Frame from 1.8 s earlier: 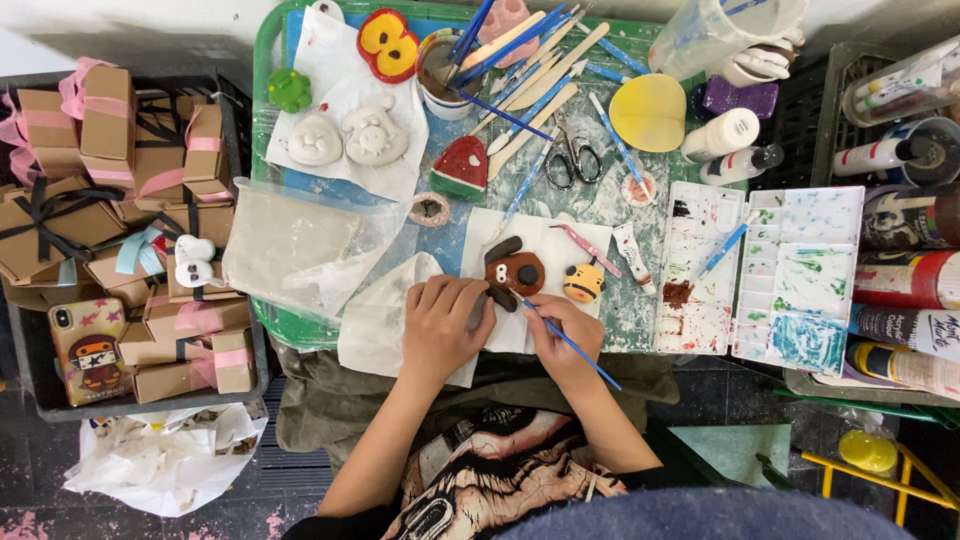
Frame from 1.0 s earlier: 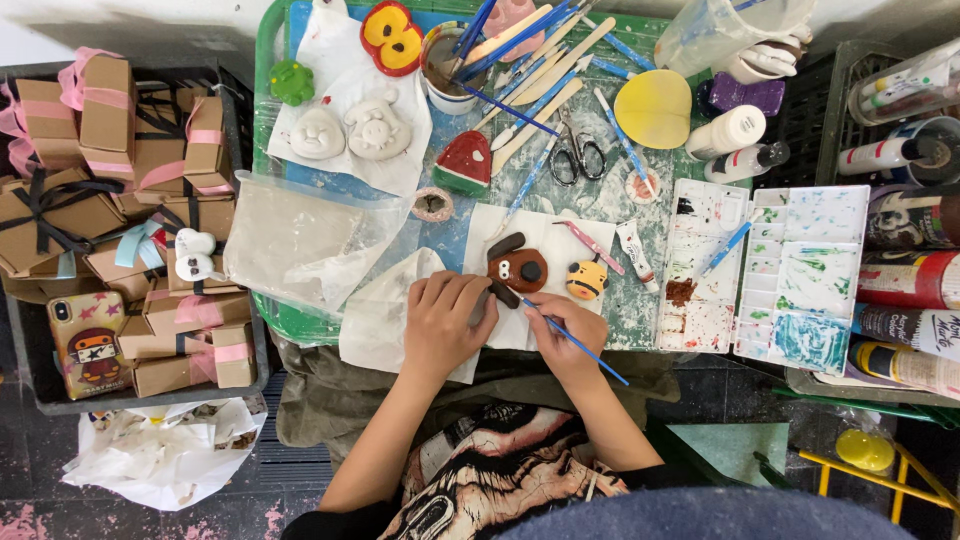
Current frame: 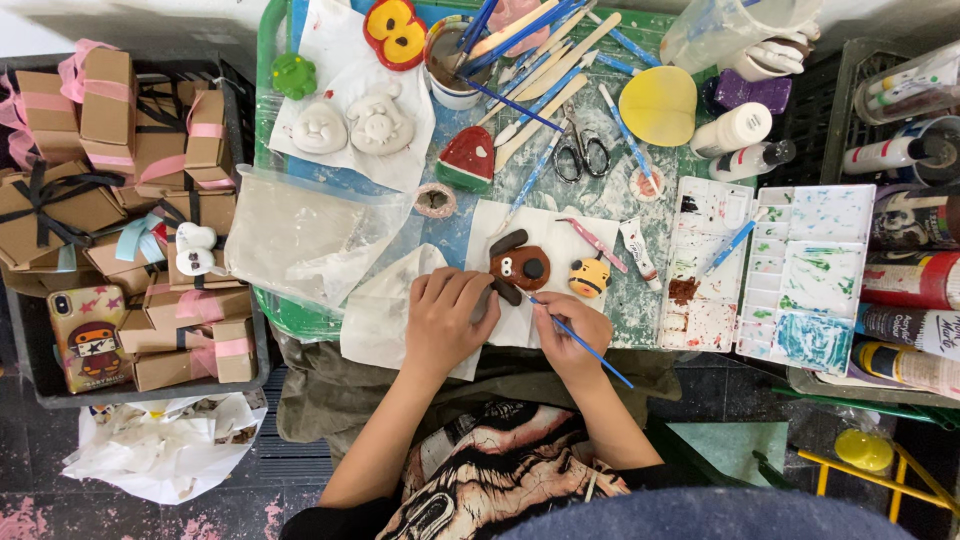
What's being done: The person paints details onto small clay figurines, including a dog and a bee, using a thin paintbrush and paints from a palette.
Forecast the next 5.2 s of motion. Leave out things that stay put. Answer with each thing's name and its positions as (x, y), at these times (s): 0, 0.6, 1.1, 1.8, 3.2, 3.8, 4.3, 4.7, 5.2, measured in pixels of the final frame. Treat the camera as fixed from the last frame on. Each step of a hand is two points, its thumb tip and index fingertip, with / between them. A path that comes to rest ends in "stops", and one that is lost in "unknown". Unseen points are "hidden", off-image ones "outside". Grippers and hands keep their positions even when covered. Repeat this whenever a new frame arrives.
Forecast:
thin blue detail paintbrush: (582, 342) (580, 341) (577, 340) (581, 337) (541, 165) (529, 170) stops
left hand: (491, 291)/(487, 276) (490, 291)/(486, 276) (490, 290)/(487, 275) (491, 291)/(487, 276) (481, 288)/(476, 256) stops
right hand: (535, 302)/(549, 307) (534, 300)/(549, 306) (530, 300)/(545, 305) (541, 297)/(553, 304) (506, 194)/(513, 207) (499, 199)/(506, 210) stops

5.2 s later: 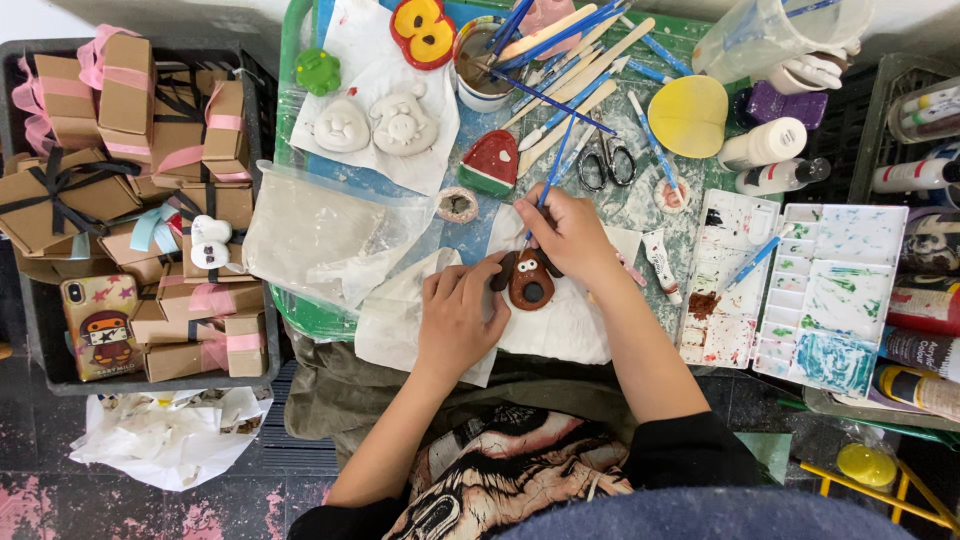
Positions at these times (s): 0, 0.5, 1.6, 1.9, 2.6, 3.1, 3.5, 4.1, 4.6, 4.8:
thin blue detail paintbrush: (550, 179) (555, 178) (576, 186) (570, 187) (568, 189) (567, 190) (569, 191) (578, 191) stops
right hand: (519, 207)/(525, 217) (525, 206)/(531, 215) (542, 209)/(541, 223) (537, 211)/(537, 225) (535, 213)/(537, 225) (534, 214)/(537, 224) (538, 213)/(541, 224) (553, 208)/(549, 229) (545, 212)/(541, 227) (543, 210)/(540, 223)

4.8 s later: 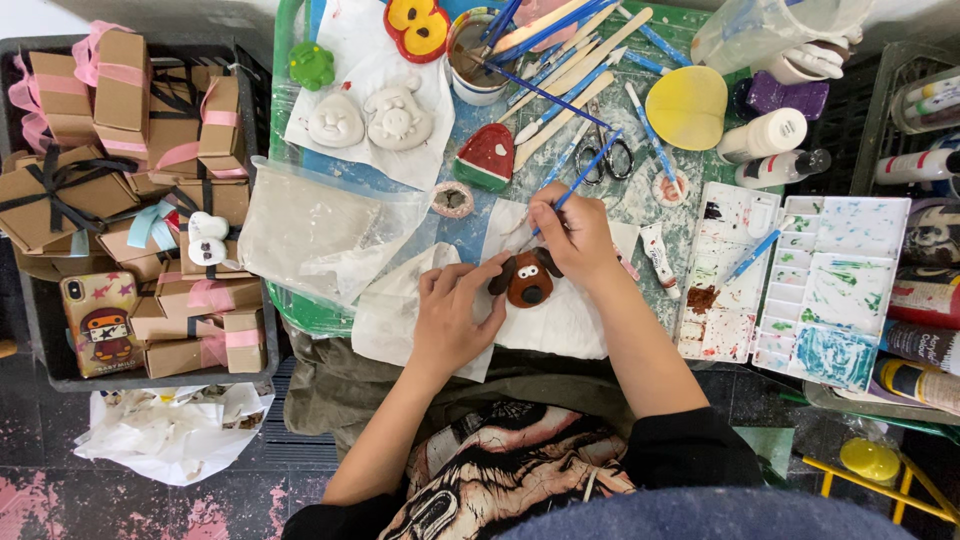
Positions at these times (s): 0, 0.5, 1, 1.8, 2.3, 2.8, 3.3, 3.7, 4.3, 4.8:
thin blue detail paintbrush: (573, 189) (599, 184) (568, 199) (571, 187) (668, 235) (603, 291) (566, 284) (561, 301) stops
long dark blue paintbrush: (549, 96) (549, 96) (549, 96) (549, 96) (549, 96) (549, 96) (549, 96) (549, 96) (601, 117) (510, 223)
left hand: (500, 297)/(499, 261) (500, 300)/(503, 277) (498, 299)/(498, 284) (500, 303)/(498, 285) (498, 304)/(497, 285) (496, 305)/(496, 282) (496, 305)/(494, 280) (498, 303)/(498, 275) (493, 305)/(492, 277) (494, 305)/(491, 283)
right hand: (539, 203)/(537, 217) (558, 201)/(554, 218) (540, 212)/(539, 227) (537, 204)/(536, 221) (637, 256)/(628, 268) (575, 306)/(588, 272) (557, 298)/(570, 251) (575, 168)/(599, 116) (627, 122)/(610, 114) (536, 196)/(534, 200)

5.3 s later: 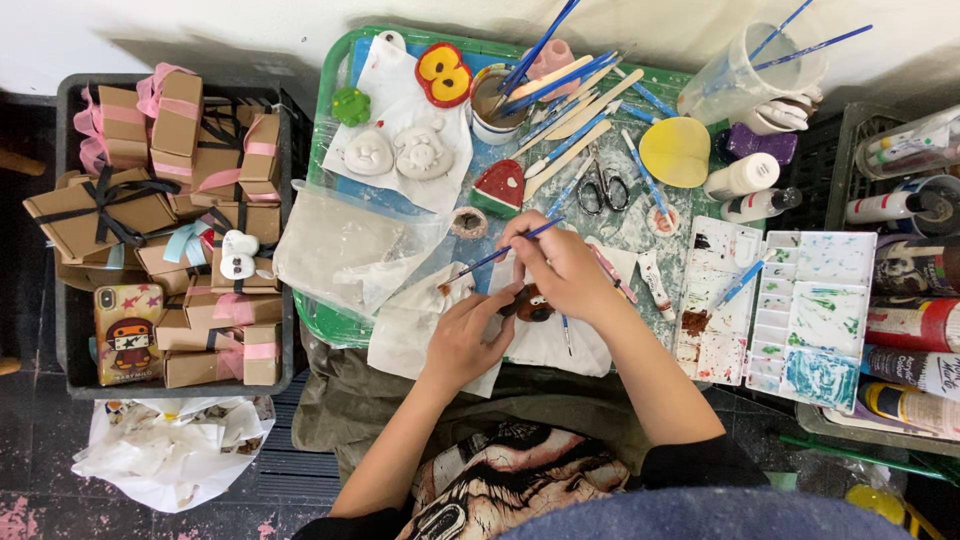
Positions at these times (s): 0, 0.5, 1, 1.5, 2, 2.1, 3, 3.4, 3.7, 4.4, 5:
long dark blue paintbrush: (502, 251) (541, 248) (795, 317) (808, 348) (668, 295) (654, 291) (644, 302) (630, 322) (630, 323) (627, 326) (656, 306)
right hand: (513, 243)/(506, 245) (560, 244)/(547, 246) (814, 317)/(801, 317) (830, 346)/(809, 346) (693, 281)/(673, 288) (666, 283)/(648, 285) (647, 300)/(632, 295) (619, 315)/(607, 311) (622, 318)/(608, 314) (620, 320)/(606, 315) (659, 305)/(651, 305)

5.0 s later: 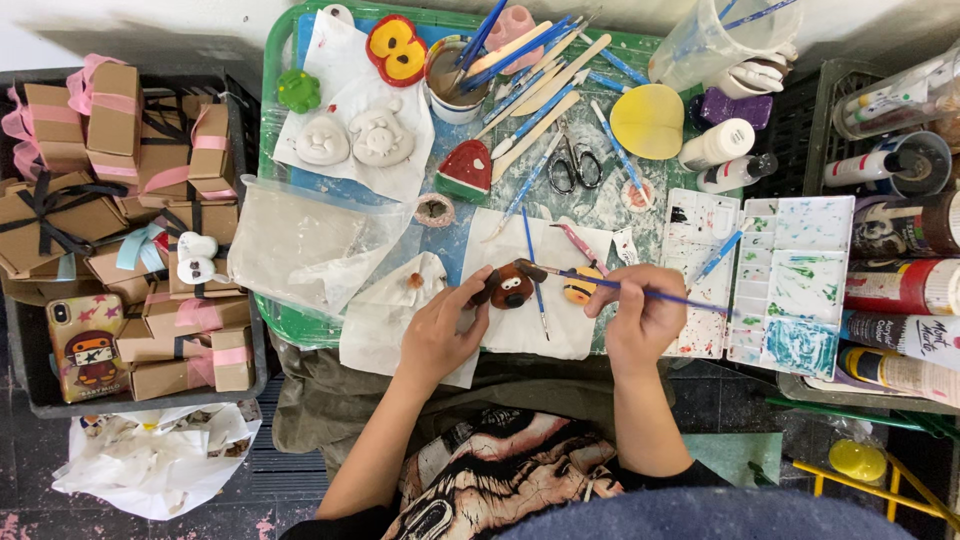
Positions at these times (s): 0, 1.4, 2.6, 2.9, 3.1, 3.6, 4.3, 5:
long dark blue paintbrush: (630, 288) (614, 282) (602, 305) (595, 311) stops
right hand: (634, 286)/(627, 286) (614, 276)/(606, 274) (603, 299)/(591, 293) (578, 302)/(567, 294) (575, 303)/(570, 290) (580, 304)/(576, 293) (578, 306)/(573, 297) (591, 308)/(579, 301)

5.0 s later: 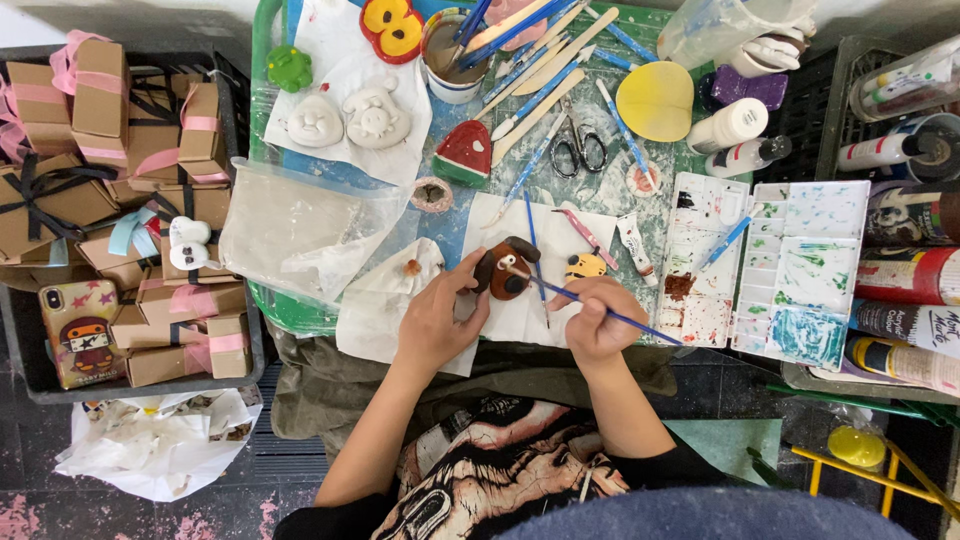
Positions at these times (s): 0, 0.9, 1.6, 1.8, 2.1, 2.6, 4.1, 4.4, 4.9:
long dark blue paintbrush: (597, 306) (609, 309) (629, 264) (630, 269) (639, 279) (641, 288) (592, 262) stops
left hand: (483, 293)/(466, 282) (481, 287)/(470, 249) (477, 287)/(471, 249) (480, 287)/(468, 269) (477, 292)/(462, 282) stops
right hand: (593, 299)/(580, 292) (595, 299)/(598, 294) (641, 256)/(623, 259) (643, 259)/(625, 264) (657, 272)/(635, 274) (657, 282)/(641, 284) (587, 256)/(577, 261) (574, 250)/(565, 257) (577, 254)/(568, 260)

